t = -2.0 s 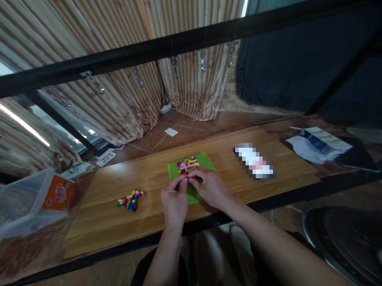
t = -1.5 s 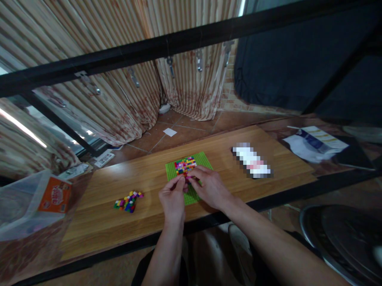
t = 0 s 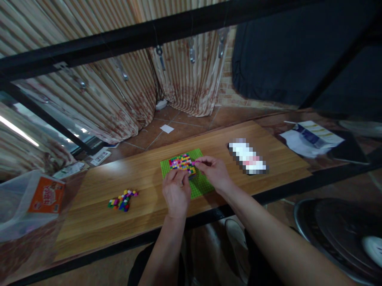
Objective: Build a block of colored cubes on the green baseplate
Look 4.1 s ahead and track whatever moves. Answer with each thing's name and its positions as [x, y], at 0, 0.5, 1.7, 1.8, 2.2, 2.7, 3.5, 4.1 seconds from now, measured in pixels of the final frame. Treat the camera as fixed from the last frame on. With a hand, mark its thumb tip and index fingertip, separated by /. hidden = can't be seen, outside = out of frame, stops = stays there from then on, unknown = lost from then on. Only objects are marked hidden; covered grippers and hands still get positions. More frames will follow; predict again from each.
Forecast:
pink cube: [195, 163] [191, 165] [182, 173] stops
left hand: [186, 174]/[190, 173] [186, 175]/[190, 175] [176, 177]/[175, 173] [177, 177]/[175, 173] [179, 176]/[175, 172] stops
right hand: [194, 162]/[194, 163] [192, 164]/[191, 163] [187, 174]/[181, 174] [187, 174]/[182, 174] [188, 173]/[184, 173] [187, 172]/[189, 169] stops

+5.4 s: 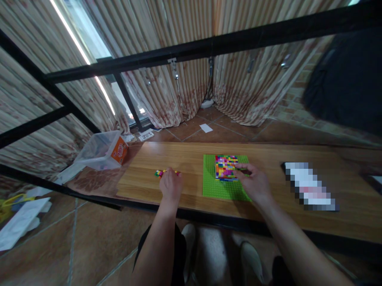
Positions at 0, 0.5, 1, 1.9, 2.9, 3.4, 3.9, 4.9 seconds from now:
magenta cube: hidden [180, 174] [219, 172] [222, 172] [220, 172] [219, 171] [220, 169] hidden
left hand: [178, 174]/[178, 174] [180, 174]/[183, 176] [219, 174]/[221, 175] [220, 173]/[219, 167] [219, 172]/[218, 164] [218, 173]/[220, 164] [219, 174]/[220, 164] [174, 173]/[177, 170]
right hand: [234, 170]/[234, 168] [236, 170]/[234, 167] [236, 169]/[234, 166] [228, 170]/[236, 158] [226, 172]/[233, 157] [226, 171]/[233, 158] [223, 169]/[233, 159] [230, 165]/[235, 159]

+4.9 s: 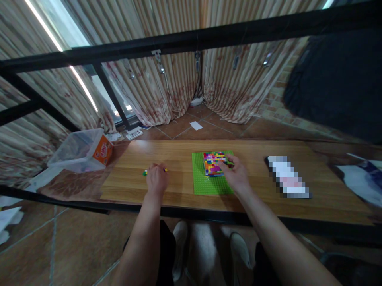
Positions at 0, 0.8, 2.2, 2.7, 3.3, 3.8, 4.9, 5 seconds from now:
yellow cube: [166, 169] [205, 170] [207, 167] [208, 168] hidden hidden hidden hidden
purple cube: hidden [164, 169] [164, 169] [164, 169] [163, 170] [163, 170] [207, 169] [208, 169]
left hand: [163, 172]/[166, 169] [203, 172]/[206, 173] [206, 172]/[208, 161] [206, 172]/[208, 161] [164, 169]/[167, 163] [161, 172]/[166, 170] [206, 171]/[209, 170] [206, 171]/[209, 170]
right hand: [218, 162]/[223, 156] [220, 161]/[223, 156] [211, 166]/[222, 154] [212, 166]/[221, 154] [217, 163]/[225, 156] stops

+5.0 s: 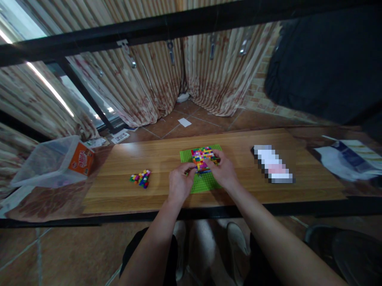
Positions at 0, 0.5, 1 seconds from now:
right hand: [207, 159]/[210, 152] [202, 163]/[213, 149] [199, 165]/[209, 150]

